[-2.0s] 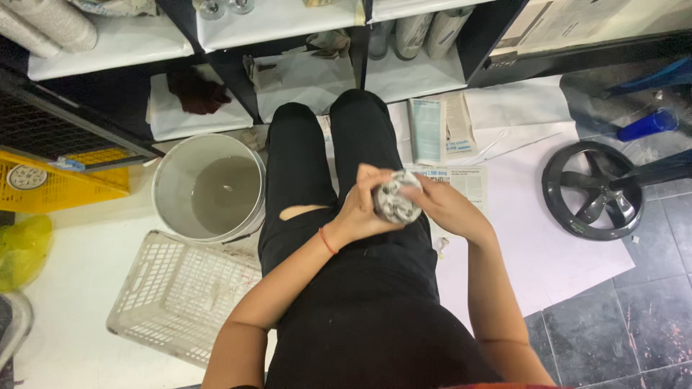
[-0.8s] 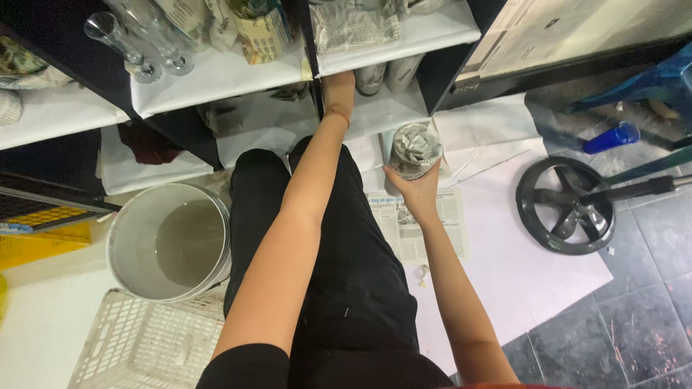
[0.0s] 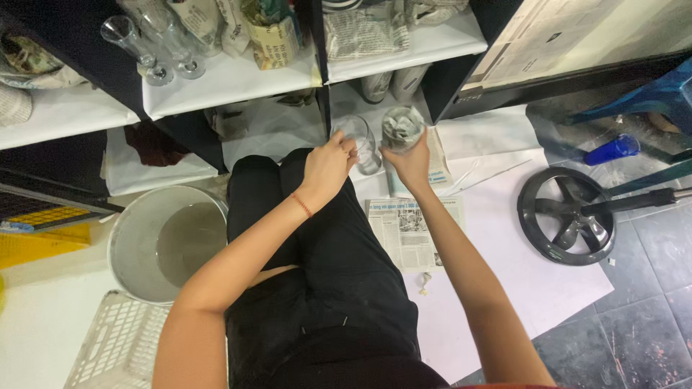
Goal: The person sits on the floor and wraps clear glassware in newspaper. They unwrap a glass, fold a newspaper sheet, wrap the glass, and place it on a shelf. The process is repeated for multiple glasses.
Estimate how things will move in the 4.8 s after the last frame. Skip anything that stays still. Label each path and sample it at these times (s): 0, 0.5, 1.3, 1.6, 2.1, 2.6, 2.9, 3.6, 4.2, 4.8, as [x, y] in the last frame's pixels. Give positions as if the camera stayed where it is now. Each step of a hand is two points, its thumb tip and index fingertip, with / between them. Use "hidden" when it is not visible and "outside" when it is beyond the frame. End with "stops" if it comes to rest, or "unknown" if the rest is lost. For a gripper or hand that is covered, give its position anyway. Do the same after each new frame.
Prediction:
newspaper-wrapped glass: [402, 129] [348, 93] [349, 98] hidden hidden hidden hidden [310, 138] stops
tall clear glass: [358, 145] [320, 136] [315, 132] [325, 144] [339, 137] [347, 145] [340, 167] [392, 270] [391, 324] [380, 343]
folded Saigon newspaper sheet: [294, 98] hidden hidden hidden hidden hidden [304, 135] [340, 219] [299, 270] [275, 316]
left hand: [356, 160]/[351, 155] [331, 165]/[325, 162] [329, 167]/[326, 162] [332, 168]/[329, 158] [303, 123]/[305, 121] [304, 118]/[303, 109] [321, 169]/[313, 170] [321, 229]/[305, 234] [298, 234]/[287, 211] [324, 254]/[313, 238]
right hand: [380, 148]/[412, 120] [342, 102]/[351, 78] [341, 102]/[351, 86] [348, 177]/[345, 149] [351, 167]/[364, 142] [356, 166]/[369, 150] [361, 200]/[358, 165] [427, 263]/[396, 200] [428, 312]/[387, 233] [421, 324]/[377, 242]

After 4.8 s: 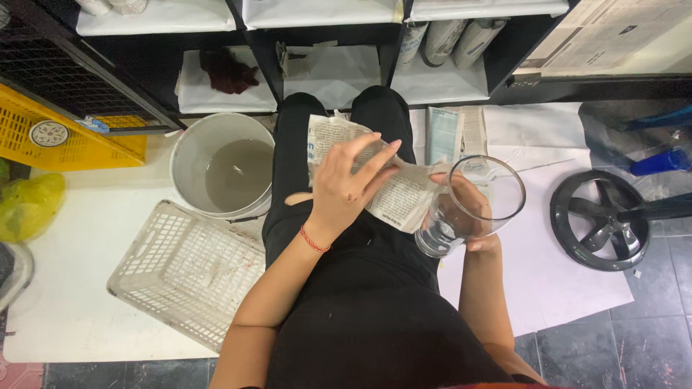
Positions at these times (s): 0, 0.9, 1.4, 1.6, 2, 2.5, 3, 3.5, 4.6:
tall clear glass: [467, 207] [472, 193] [476, 193] [462, 191] [437, 182] [423, 191] [458, 187] [456, 183] [428, 170]
folded Saigon newspaper sheet: [373, 175] [385, 174] [386, 170] [396, 173] [378, 176] [374, 170] [357, 179] [380, 167] [373, 143]
left hand: [393, 168]/[395, 142] [382, 179]/[385, 171] [384, 206]/[398, 191] [388, 207]/[396, 202] [379, 218]/[376, 212] [391, 213]/[389, 204] [369, 186]/[367, 185] [419, 227]/[411, 185] [396, 171]/[404, 149]
right hand: [470, 248]/[435, 177] [478, 225]/[448, 160] [483, 220]/[451, 165] [461, 212]/[441, 165] [440, 183]/[422, 163] [413, 191]/[415, 175] [470, 182]/[446, 165] [453, 188]/[475, 158] [443, 172]/[468, 141]

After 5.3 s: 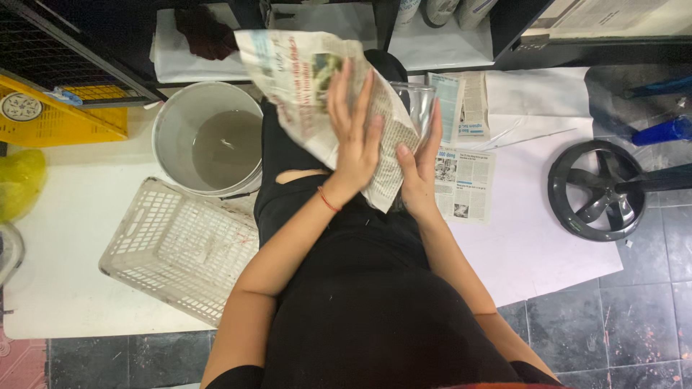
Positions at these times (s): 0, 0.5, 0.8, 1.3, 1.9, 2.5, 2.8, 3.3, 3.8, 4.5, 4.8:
tall clear glass: [416, 124] [417, 125] [411, 128] [431, 94] [448, 125] [487, 144] [488, 147] [442, 154] [431, 145] [418, 133] [441, 94]
folded Saigon newspaper sheet: [335, 108] [385, 129] [389, 144] [364, 107] [375, 136] [380, 140] [374, 143] [366, 146] [360, 143] [346, 152] [350, 145]
left hand: [381, 113]/[373, 73] [373, 132]/[379, 104] [376, 150]/[383, 133] [346, 97]/[309, 79] [325, 127]/[302, 90] [437, 166]/[449, 121] [433, 197]/[443, 156] [411, 198]/[406, 167] [402, 175]/[408, 150] [392, 80]/[394, 69] [381, 85]/[376, 90]
right hand: [397, 148]/[438, 103] [420, 142]/[443, 103] [407, 146]/[447, 100] [403, 120]/[443, 80] [430, 134]/[461, 106] [489, 135]/[494, 119] [511, 136]/[476, 124] [451, 141]/[437, 136] [423, 137]/[444, 122] [420, 135]/[427, 110] [444, 92]/[448, 75]

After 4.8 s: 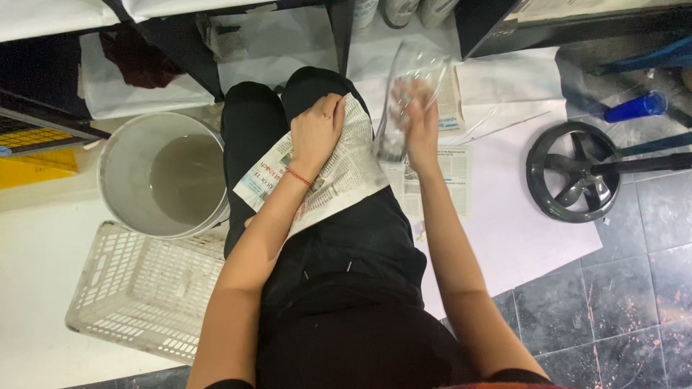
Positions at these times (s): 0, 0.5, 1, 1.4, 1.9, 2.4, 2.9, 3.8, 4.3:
tall clear glass: [409, 103] [398, 26] [398, 23] [397, 20] [424, 55] [403, 136] [383, 167] [382, 152] [376, 139]
folded Saigon newspaper sheet: [317, 168] [300, 170] [296, 162] [298, 163] [315, 178] [313, 194] [308, 192] [325, 202] [333, 194]
left hand: [343, 100]/[339, 105] [338, 111]/[336, 110] [335, 107]/[332, 109] [335, 108]/[332, 111] [371, 150]/[346, 95] [383, 239]/[393, 201] [379, 238]/[384, 208] [356, 172]/[391, 124] [341, 162]/[355, 115]
right hand: [411, 102]/[414, 81] [376, 42]/[417, 15] [373, 38]/[417, 10] [373, 44]/[410, 18] [394, 77]/[419, 58] [406, 161]/[403, 144] [383, 184]/[391, 178] [379, 183]/[392, 146] [382, 173]/[393, 121]

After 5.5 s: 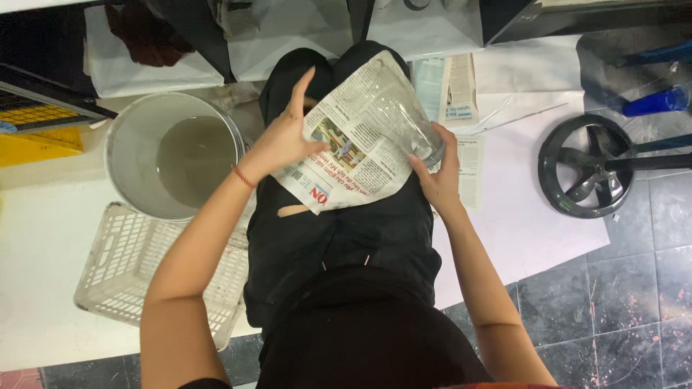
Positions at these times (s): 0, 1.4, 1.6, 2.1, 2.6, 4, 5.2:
newspaper-wrapped glass: hidden hidden hidden hidden outside [413, 146] [433, 172]
tall clear glass: [407, 119] [322, 24] [320, 22] [324, 5] stops
folded Saigon newspaper sheet: [351, 140] [274, 132] [278, 119] [325, 125] [350, 120] [361, 150] [361, 150]
left hand: [331, 146]/[312, 60] [305, 156]/[293, 156] [318, 145]/[297, 135] [345, 155]/[336, 122] [388, 155]/[396, 112] [392, 221]/[376, 207] [410, 189]/[415, 136]
right hand: [408, 157]/[434, 125] [308, 26]/[325, 14] [305, 22]/[330, 3] [413, 15]/outside [385, 8]/outside [415, 184]/[427, 173] [490, 169]/[499, 171]

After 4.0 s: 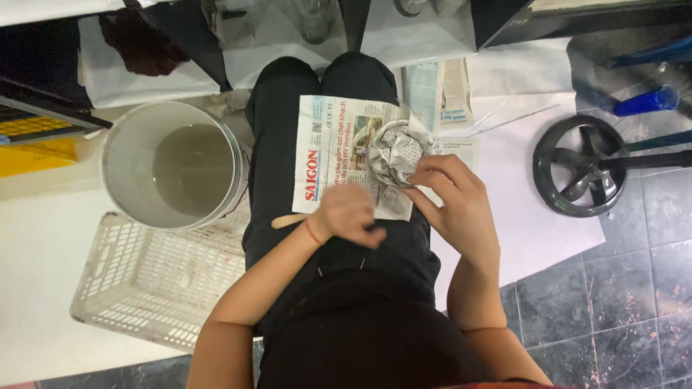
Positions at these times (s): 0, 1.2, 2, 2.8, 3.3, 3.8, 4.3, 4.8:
newspaper-wrapped glass: [399, 152] [421, 177] [403, 156] [374, 131] [372, 133] [376, 132] [417, 159] [418, 160]
large crumpled newspaper sheet: hidden hidden hidden [360, 78] [353, 88] [298, 101] [399, 91] [413, 95]
left hand: [384, 228]/[368, 214] [402, 195]/[403, 143] [399, 186]/[386, 134] [354, 156]/[367, 128] [347, 157]/[361, 132] [337, 163]/[346, 141] [350, 151]/[359, 137] [380, 145]/[381, 130]
right hand: [403, 190]/[414, 178] [475, 172]/[483, 174] [499, 193]/[532, 161] [431, 157]/[430, 123] [417, 208]/[411, 198] [363, 163]/[401, 139] [434, 146]/[446, 123] [462, 151]/[446, 127]

